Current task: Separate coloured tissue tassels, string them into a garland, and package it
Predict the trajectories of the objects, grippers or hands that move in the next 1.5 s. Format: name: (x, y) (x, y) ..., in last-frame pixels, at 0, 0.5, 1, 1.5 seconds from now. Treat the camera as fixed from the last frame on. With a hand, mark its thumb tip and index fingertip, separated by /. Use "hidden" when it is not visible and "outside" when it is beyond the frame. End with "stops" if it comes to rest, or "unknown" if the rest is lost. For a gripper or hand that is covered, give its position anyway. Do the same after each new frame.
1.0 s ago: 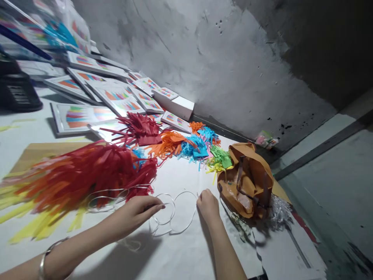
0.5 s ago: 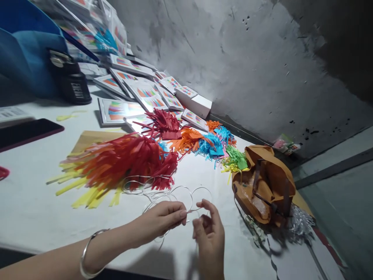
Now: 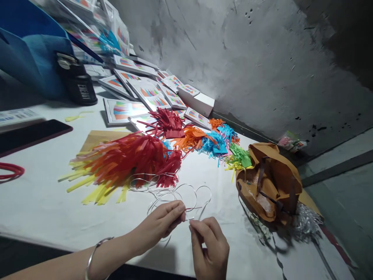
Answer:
left hand: (189, 205)/(182, 222) (189, 210)/(184, 225) (187, 212)/(183, 228) (188, 214)/(181, 232)
right hand: (195, 227)/(189, 223) (199, 218)/(195, 216) (198, 215)/(194, 218) (196, 219)/(194, 216)

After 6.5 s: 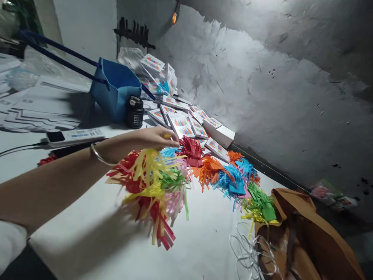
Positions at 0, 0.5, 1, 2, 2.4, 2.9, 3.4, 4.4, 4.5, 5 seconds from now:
white string: hidden hidden hidden (265, 270) (266, 279) (262, 271) (258, 269) (255, 267) (255, 268) (254, 265)
metal needle: hidden hidden hidden hidden outside (229, 275) outside (202, 277) (206, 275) outside
green tissue tassel: (173, 178) (178, 174) (172, 235) (198, 258) outside outside outside outside outside (171, 258)
yellow tissue tassel: (148, 173) (151, 184) (141, 251) (147, 233) outside outside outside outside outside outside
left hand: (179, 148)/(176, 148) (197, 158)/(193, 159) (191, 187)/(179, 200) (199, 250)/(206, 238) outside outside outside/(199, 270) outside outside outside

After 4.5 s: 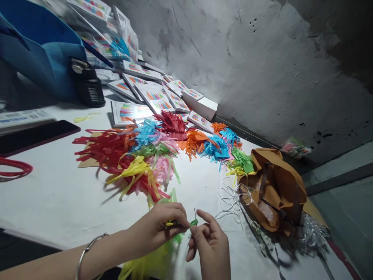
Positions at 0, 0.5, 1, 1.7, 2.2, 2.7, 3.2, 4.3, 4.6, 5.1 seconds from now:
metal needle: (195, 214) (195, 222) (194, 219) (192, 215) (190, 215) (189, 216) (189, 213) hidden hidden hidden
green tissue tassel: (175, 240) (166, 212) (165, 209) (180, 235) (179, 234) (176, 234) (174, 233) (172, 208) (172, 208) hidden
yellow tissue tassel: (149, 263) (145, 266) (145, 264) (155, 257) (152, 260) (149, 257) (150, 259) (158, 237) stops
pink tissue tassel: (163, 169) (163, 169) (163, 169) (163, 169) (163, 169) (163, 169) (163, 169) (167, 166) (189, 190) (179, 204)
green tissue tassel: (155, 151) (155, 151) (155, 151) (155, 151) (155, 151) (155, 151) (155, 151) (193, 170) (213, 180) (193, 207)
left hand: (186, 227)/(187, 234) (182, 234)/(186, 240) (185, 242)/(199, 222) (188, 214)/(185, 218) (189, 225)/(185, 230) (185, 222)/(184, 229) (184, 225)/(183, 233) (193, 154)/(192, 152) (202, 175)/(201, 179) (195, 180)/(196, 183)
right hand: (193, 224)/(190, 219) (205, 218)/(202, 223) (185, 231)/(177, 237) (191, 221)/(183, 227) (190, 222)/(189, 219) (188, 224)/(188, 222) (189, 221)/(191, 218) unknown

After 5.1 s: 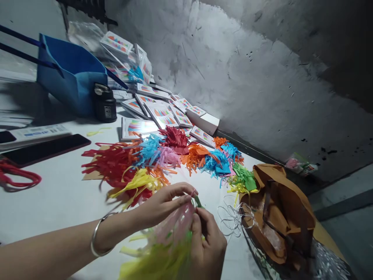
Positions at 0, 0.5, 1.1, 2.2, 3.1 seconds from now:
metal needle: hidden hidden (189, 200) (189, 210) (185, 203)
pink tissue tassel: (177, 222) (165, 219) (160, 224) (159, 231) (160, 235)
green tissue tassel: (189, 226) (179, 218) (174, 220) (173, 233) (172, 239)
left hand: (194, 197)/(195, 200) (184, 193)/(188, 197) (183, 196)/(187, 200) (186, 208)/(187, 214) (186, 214)/(187, 222)
right hand: (198, 219)/(193, 212) (191, 211)/(187, 204) (190, 212)/(189, 204) (189, 211)/(186, 219) (187, 213)/(188, 217)

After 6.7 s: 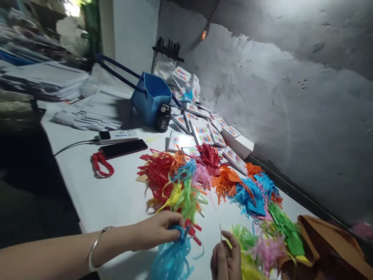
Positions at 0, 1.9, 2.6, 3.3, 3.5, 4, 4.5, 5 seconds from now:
white string: (271, 272) outside outside outside outside outside outside outside
metal needle: (221, 233) (194, 232) hidden hidden hidden hidden (208, 258) (211, 254)
blue tissue tassel: (172, 258) (125, 266) (132, 276) outside outside outside outside outside
red tissue tassel: (188, 226) (181, 245) (176, 267) (176, 272) outside outside outside outside
left hand: (179, 242)/(182, 238) (171, 242)/(163, 252) (177, 255)/(169, 260) (181, 250)/(175, 252) (185, 263)/(176, 266) (206, 270)/(197, 276) (208, 264)/(201, 269) (208, 252)/(206, 266)
right hand: (219, 234)/(219, 227) (198, 247)/(193, 241) (195, 254)/(190, 254) (201, 268)/(198, 266) (201, 255)/(196, 254) (220, 260)/(213, 241) (214, 278)/(207, 268) (217, 278)/(210, 265)

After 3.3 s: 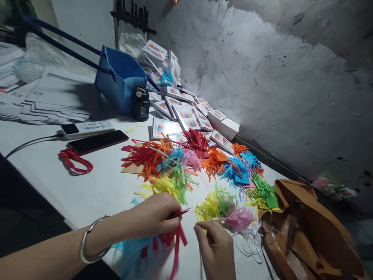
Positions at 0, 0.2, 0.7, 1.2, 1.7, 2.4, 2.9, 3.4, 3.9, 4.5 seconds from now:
blue tissue tassel: (133, 254) (136, 259) (138, 266) (148, 265) (147, 262) (152, 266) (149, 267) stops
red tissue tassel: (169, 236) (171, 249) (174, 257) (179, 251) (179, 253) (184, 257) (182, 257) (182, 258) (183, 258) (179, 259)
left hand: (175, 222)/(168, 224) (178, 231)/(171, 234) (195, 230)/(190, 237) (198, 226)/(193, 232) (197, 218)/(197, 228) (199, 225)/(196, 231) (195, 225)/(194, 233) (197, 224)/(195, 232) (195, 224)/(195, 232) (192, 226)/(191, 232)
right hand: (194, 231)/(192, 231) (192, 222)/(187, 222) (209, 222)/(203, 210) (204, 235)/(198, 229) (207, 234)/(201, 227) (204, 238)/(199, 230) (203, 238)/(198, 231) (203, 237)/(197, 234) (204, 238)/(196, 233) (200, 236)/(191, 236)

